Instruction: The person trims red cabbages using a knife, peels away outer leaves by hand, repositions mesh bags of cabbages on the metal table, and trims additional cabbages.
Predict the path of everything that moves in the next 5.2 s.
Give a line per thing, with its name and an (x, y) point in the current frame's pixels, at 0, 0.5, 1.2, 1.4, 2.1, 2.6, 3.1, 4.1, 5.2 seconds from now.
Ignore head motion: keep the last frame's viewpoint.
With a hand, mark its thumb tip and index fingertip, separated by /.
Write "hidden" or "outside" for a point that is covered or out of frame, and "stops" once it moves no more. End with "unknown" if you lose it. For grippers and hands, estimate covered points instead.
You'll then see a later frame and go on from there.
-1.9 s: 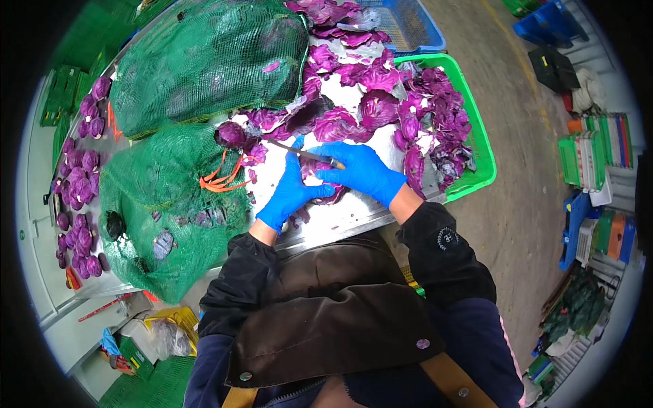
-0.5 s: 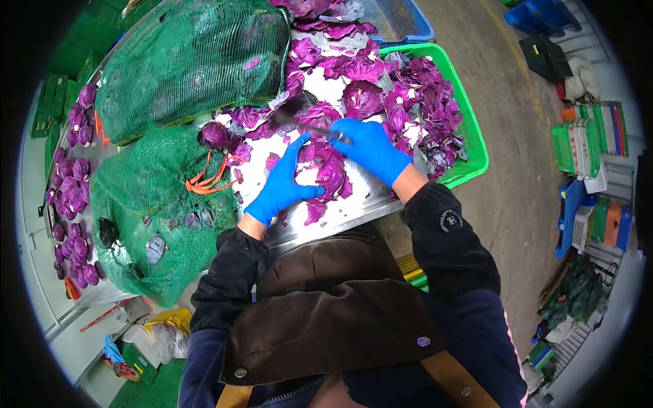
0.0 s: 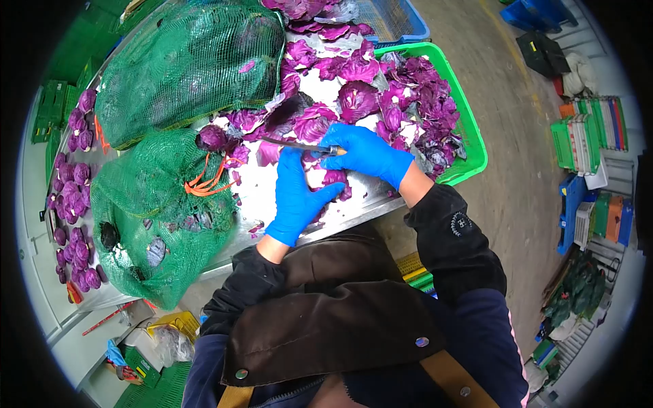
knife with wooden handle: (304, 147) (327, 136) (323, 151) (324, 147) (317, 157) (302, 145) (330, 107) (330, 138) (305, 151)
red cabbage: (316, 173) (323, 169) (323, 164) (322, 164) (320, 169) (318, 173) (315, 182) (302, 191) (277, 180)
left hand: (337, 187)/(304, 145) (323, 188)/(298, 134) (343, 175)/(302, 136) (343, 175)/(303, 138) (328, 171)/(294, 137) (329, 181)/(286, 138) (327, 197)/(289, 147) (304, 199)/(286, 165) (247, 177)/(264, 166)
right hand: (326, 168)/(321, 150) (326, 165)/(327, 133) (334, 169)/(349, 137) (335, 160)/(350, 143) (327, 176)/(345, 136) (312, 162)/(314, 121) (339, 125)/(345, 117) (335, 154)/(344, 136) (304, 162)/(304, 146)

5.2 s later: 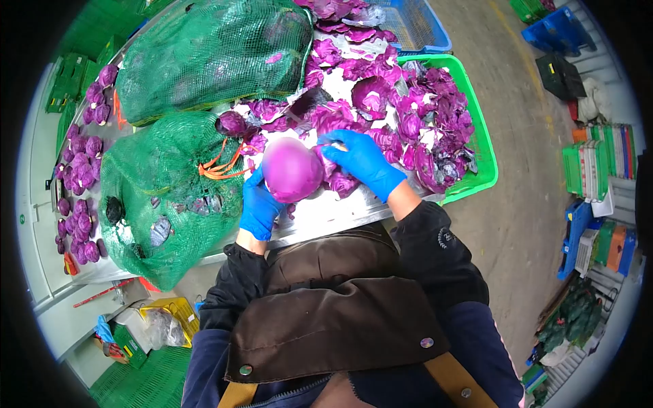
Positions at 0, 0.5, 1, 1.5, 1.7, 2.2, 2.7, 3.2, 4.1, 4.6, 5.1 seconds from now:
knife with wooden handle: (324, 144) (302, 138) (347, 113) (357, 113) (343, 121) (309, 139) (328, 108) (319, 131) (304, 144) (261, 181) (348, 114)
red cabbage: (293, 170) (277, 166) (272, 170) (278, 175) (284, 176) (299, 157) (300, 163) (296, 169) (279, 197) (281, 194) (269, 185)
left hand: (264, 164)/(282, 155) (248, 160)/(271, 152) (241, 162)/(265, 149) (243, 164)/(278, 151) (252, 164)/(285, 157) (319, 167)/(277, 142) (321, 177)/(279, 151) (312, 191)/(278, 149) (292, 212)/(257, 178) (297, 208)/(269, 168) (243, 188)/(256, 170)
right hand: (323, 154)/(324, 139) (297, 169)/(289, 131) (358, 139)/(359, 129) (361, 137)/(369, 105) (293, 184)/(297, 139) (318, 160)/(330, 127) (329, 118)/(337, 130) (321, 149)/(337, 107) (315, 161)/(319, 148) (282, 189)/(291, 178) (344, 130)/(343, 136)

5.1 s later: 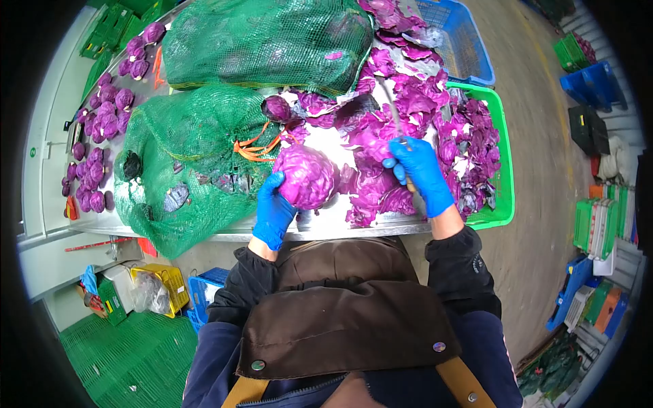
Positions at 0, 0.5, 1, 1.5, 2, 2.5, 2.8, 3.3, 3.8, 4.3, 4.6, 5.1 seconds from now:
knife with wooden handle: (398, 128) (307, 158) (349, 141) (360, 132) (406, 124) (351, 154) (358, 149) (357, 151) (358, 154) (363, 156) (364, 156) (359, 159)
red cabbage: (305, 177) (304, 178) (310, 189) (286, 188) (122, 194) (119, 196) (100, 182) stops
red cabbage with dark outer leaves: hidden hidden hidden hidden hidden hidden hidden (161, 163) (161, 163) (168, 172) (159, 188) (281, 180)
partly empty green mesh bag: (189, 163) (189, 163) (189, 163) (189, 163) (189, 163) (189, 163) (189, 156) (135, 164) (196, 169) stops
left hand: (280, 174)/(293, 160) (315, 181)/(316, 155) (286, 177)/(307, 162) (308, 195)/(313, 170) (95, 212)/(102, 190) (105, 212)/(112, 205) (117, 160)/(113, 161) (65, 174)/(70, 167) (142, 179)/(146, 179) (164, 165)/(157, 148) (160, 189)/(144, 173) (274, 197)/(260, 143)
right hand: (392, 142)/(388, 147) (329, 192)/(316, 152) (343, 171)/(346, 158) (347, 149)/(341, 153) (395, 145)/(393, 143) (347, 161)/(347, 162) (350, 159)/(350, 162) (348, 160)/(347, 162) (345, 162)/(345, 163) (349, 162)/(348, 162) stops

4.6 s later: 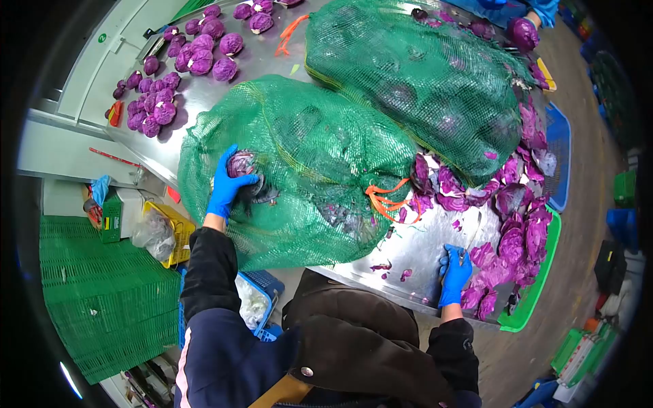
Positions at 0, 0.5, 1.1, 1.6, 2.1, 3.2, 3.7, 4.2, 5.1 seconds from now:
knife with wooden handle: (465, 250) (458, 248) (461, 276) (464, 257) (460, 262) (475, 237) (483, 259) (475, 245) (489, 247)
red cabbage with dark outer leaves: (243, 168) (401, 245) (440, 242) (443, 236) (442, 246) (441, 243) (439, 261) (438, 249) (434, 253)
left hand: (255, 179)/(238, 148) (419, 281)/(421, 219) (458, 269)/(462, 218) (463, 256)/(460, 210) (456, 274)/(460, 228) (461, 275)/(463, 234) (442, 288)/(473, 244) (451, 280)/(452, 231) (448, 282)/(456, 237)
right hand: (451, 250)/(449, 247) (448, 251)/(450, 245) (456, 280)/(456, 280) (458, 265)/(457, 267) (451, 270)/(455, 264) (468, 257)/(473, 255) (475, 270)/(489, 247) (471, 251)/(470, 246) (478, 265)/(485, 258)

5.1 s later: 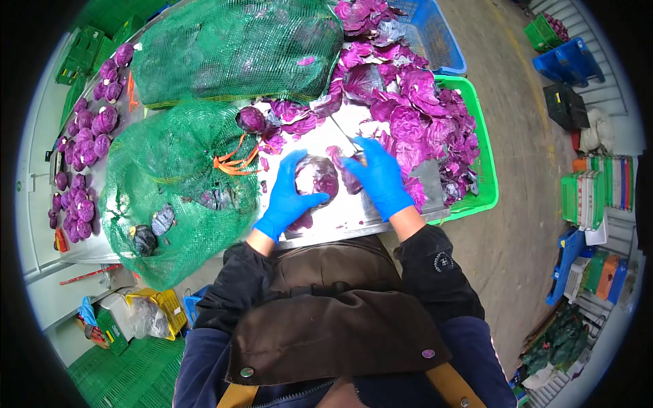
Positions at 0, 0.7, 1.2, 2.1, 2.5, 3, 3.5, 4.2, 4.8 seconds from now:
knife with wooden handle: (347, 138) (331, 146) (309, 156) (351, 153) (332, 166) (366, 137) (346, 147) (340, 146) (336, 145)
red cabbage with dark outer leaves: (316, 180) (322, 177) (321, 184) (328, 175) (332, 172) (324, 183) (325, 163) (331, 157) (317, 165)
left hand: (326, 197)/(303, 151) (331, 204)/(294, 150) (327, 209)/(305, 147) (336, 193)/(316, 146) (347, 187)/(313, 147) (334, 205)/(307, 158) (333, 189)/(299, 149) (340, 182)/(315, 133) (328, 186)/(296, 138)
right hand: (345, 162)/(354, 151) (327, 150)/(330, 145) (316, 173)/(324, 158) (345, 167)/(353, 147) (345, 184)/(352, 153) (358, 143)/(366, 147) (334, 159)/(348, 147) (345, 125)/(353, 131) (326, 153)/(339, 154)

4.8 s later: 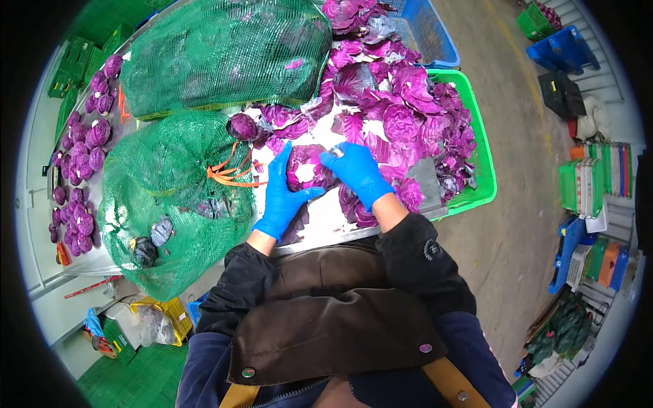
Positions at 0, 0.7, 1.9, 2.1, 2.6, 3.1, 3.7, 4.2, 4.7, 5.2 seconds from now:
knife with wooden handle: (329, 149) (331, 134) (331, 155) (353, 143) (288, 176) (358, 138) (301, 178) (335, 127) (266, 153) (279, 156)
red cabbage with dark outer leaves: (310, 170) (315, 175) (300, 187) (285, 185) (288, 192) (286, 198) (287, 207) (267, 190) (269, 184) (270, 180)
left hand: (323, 191)/(288, 145) (319, 202)/(312, 145) (313, 203)/(283, 164) (283, 192)/(268, 166) (273, 186)/(271, 168) (276, 218)/(267, 172) (291, 244)/(271, 166) (287, 202)/(266, 173) (236, 184)/(253, 168) (240, 187)/(247, 167)
right hand: (319, 158)/(333, 158) (329, 162)/(337, 145) (330, 175)/(333, 168) (358, 168)/(362, 157) (306, 197)/(305, 171) (348, 155)/(355, 153) (311, 189)/(307, 156) (347, 156)/(349, 131) (281, 186)/(290, 155) (299, 178)/(302, 163)

